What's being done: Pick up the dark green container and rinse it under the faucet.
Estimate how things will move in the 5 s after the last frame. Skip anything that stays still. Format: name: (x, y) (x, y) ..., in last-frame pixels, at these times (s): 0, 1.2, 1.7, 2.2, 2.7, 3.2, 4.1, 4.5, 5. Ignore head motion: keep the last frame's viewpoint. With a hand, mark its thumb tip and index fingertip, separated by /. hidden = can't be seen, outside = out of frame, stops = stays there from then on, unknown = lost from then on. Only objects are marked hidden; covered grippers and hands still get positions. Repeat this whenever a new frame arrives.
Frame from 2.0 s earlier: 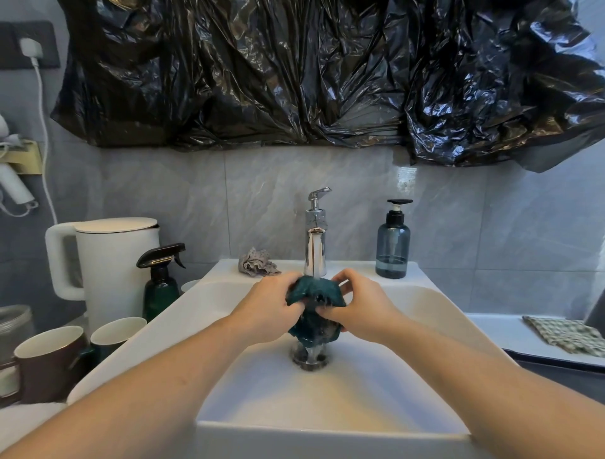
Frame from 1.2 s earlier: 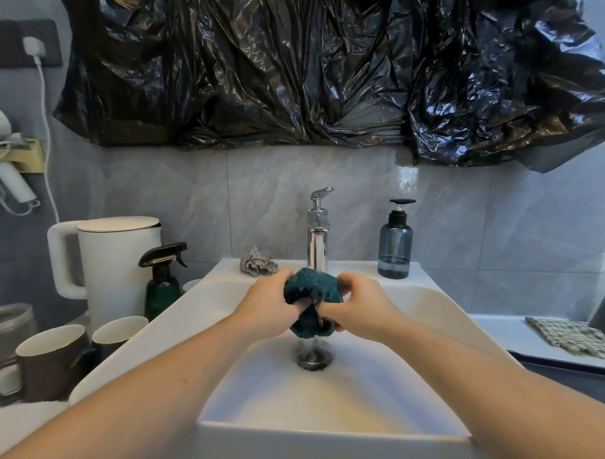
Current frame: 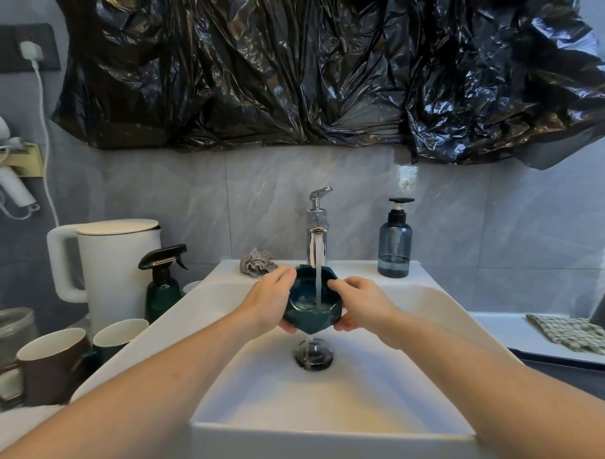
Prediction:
left hand: (292, 267)/(307, 281) (295, 285)/(311, 298) (294, 284)/(309, 299) (293, 285)/(307, 300) (291, 292)/(302, 302) (279, 288)/(287, 303) (284, 282)/(292, 299) (295, 299)/(300, 303) (298, 300)/(309, 296)
right hand: (331, 278)/(330, 288) (338, 280)/(335, 301) (338, 281)/(334, 304) (335, 282)/(334, 302) (335, 278)/(332, 304) (326, 281)/(323, 298) (318, 286)/(317, 300) (325, 292)/(319, 299) (329, 293)/(327, 295)

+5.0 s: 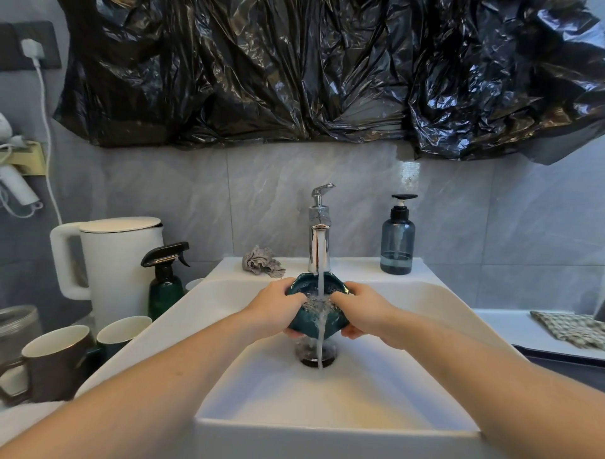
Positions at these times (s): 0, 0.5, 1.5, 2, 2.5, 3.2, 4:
dark green faceted container: (319, 306) (318, 305) (322, 298) (319, 300) (317, 306) (322, 306) (326, 291)
left hand: (300, 297)/(311, 293) (298, 305)/(313, 288) (310, 303)/(314, 278) (305, 289)/(314, 277) (297, 296)/(312, 284) (301, 297)/(317, 281) (311, 294)/(313, 276)
right hand: (332, 290)/(329, 292) (325, 305)/(330, 295) (336, 292)/(331, 280) (333, 298)/(328, 283) (330, 303)/(319, 287) (337, 300)/(324, 286) (343, 289)/(338, 277)

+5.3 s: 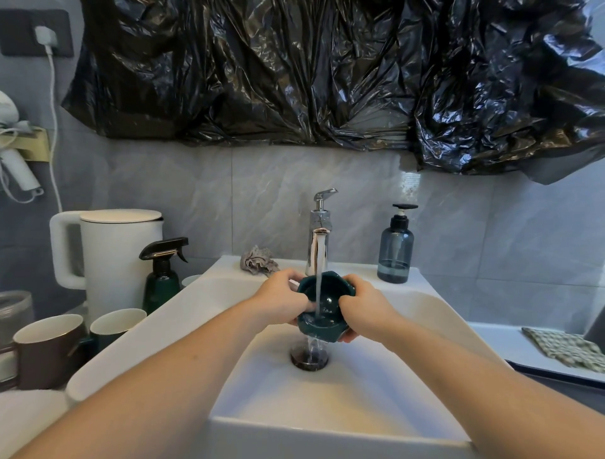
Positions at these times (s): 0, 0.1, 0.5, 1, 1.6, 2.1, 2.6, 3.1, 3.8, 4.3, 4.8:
dark green faceted container: (325, 307) (327, 299) (315, 299) (324, 293) (321, 284) (311, 268) (323, 282) (327, 283) (318, 276) (323, 288) (316, 295)
left hand: (311, 310)/(309, 287) (319, 306)/(308, 284) (296, 279)/(306, 278) (317, 281)/(320, 278) (341, 283)/(323, 274) (331, 290)/(308, 249) (341, 279)/(313, 257) (312, 260)/(320, 272) (341, 275)/(310, 261) (309, 280)/(310, 278) (305, 292)/(303, 277)
right hand: (344, 302)/(332, 287) (346, 301)/(337, 283) (324, 300)/(323, 287) (336, 297)/(334, 283) (334, 302)/(332, 280) (342, 297)/(317, 280) (330, 284)/(321, 280) (319, 308)/(330, 272) (345, 304)/(325, 276) (343, 274)/(331, 268) (331, 294)/(320, 267)

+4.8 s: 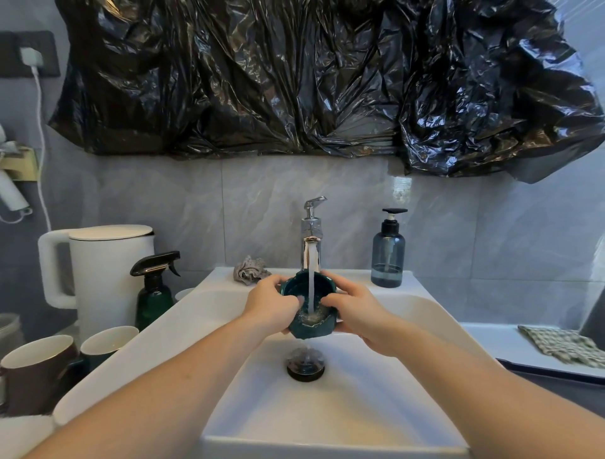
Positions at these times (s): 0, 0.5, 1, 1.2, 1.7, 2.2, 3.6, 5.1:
dark green faceted container: (310, 304) (313, 314) (313, 313) (317, 313) (317, 311) (313, 312) (313, 308) (319, 316)
left hand: (299, 301)/(296, 285) (292, 302)/(302, 303) (289, 304)/(303, 295) (296, 310)/(307, 300) (295, 305)/(306, 299) (301, 295)/(305, 291) (297, 283)/(311, 298) (294, 306)/(304, 299)
right hand: (324, 302)/(312, 275) (334, 313)/(315, 288) (327, 325)/(322, 301) (330, 317)/(327, 299) (333, 304)/(318, 286) (330, 306)/(322, 298) (329, 291)/(321, 314) (337, 300)/(332, 308)

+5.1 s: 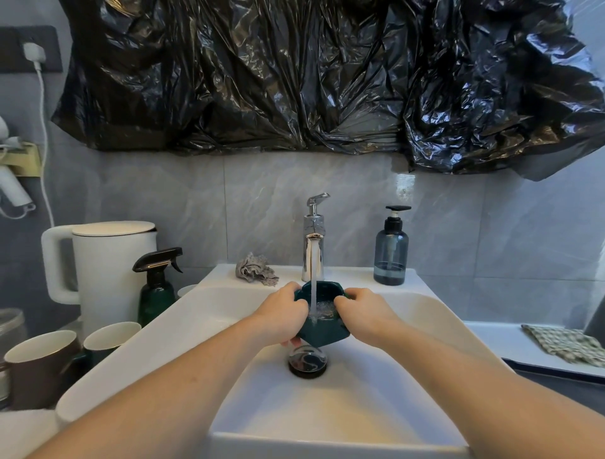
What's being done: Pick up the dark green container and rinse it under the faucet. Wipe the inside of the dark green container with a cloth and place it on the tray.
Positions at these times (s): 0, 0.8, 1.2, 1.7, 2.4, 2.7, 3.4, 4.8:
left hand: (296, 303)/(307, 297) (301, 297)/(315, 294) (283, 242)/(285, 245) (328, 203)/(334, 192) (301, 319)/(307, 334) (294, 309)/(297, 321) (296, 298)/(301, 287) (315, 306)/(302, 293)
right hand: (340, 297)/(334, 306) (340, 298)/(337, 312) (341, 292)/(338, 304) (342, 293)/(338, 306) (337, 301)/(336, 315) (332, 312)/(327, 314) (326, 307)/(323, 290) (327, 312)/(330, 292)

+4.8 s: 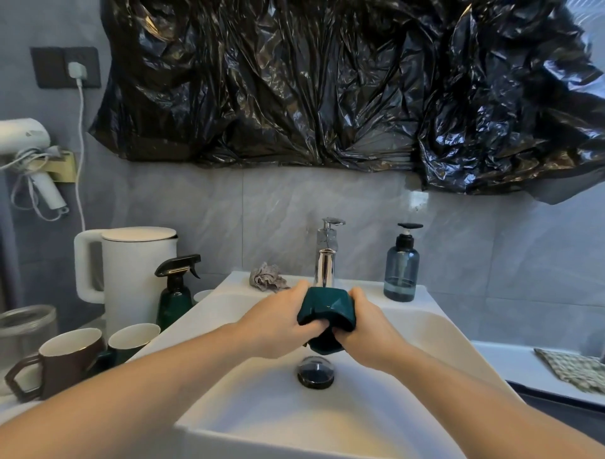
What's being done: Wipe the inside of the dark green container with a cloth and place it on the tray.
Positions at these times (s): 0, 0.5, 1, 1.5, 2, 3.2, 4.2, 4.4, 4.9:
dark green faceted container: (327, 318) (284, 318) (267, 327) (272, 332) (304, 295) (318, 311) (327, 294) (329, 299) (331, 294)
crumpled grey cloth: (271, 280) (271, 280) (265, 279) (312, 299) (359, 356) hidden (349, 288) (348, 298) (347, 300)
left hand: (326, 320)/(313, 306) (285, 299)/(275, 292) (269, 306)/(258, 298) (276, 312)/(266, 306) (298, 273)/(283, 283) (310, 287)/(302, 304) (327, 278)/(315, 292) (332, 285)/(318, 296) (330, 279)/(320, 293)
right hand: (337, 326)/(341, 307) (312, 333)/(298, 283) (268, 283)/(266, 268) (319, 298)/(317, 293) (388, 343)/(396, 336) (365, 289)/(379, 323) (346, 291)/(348, 278) (336, 302)/(339, 281) (334, 302)/(337, 297)

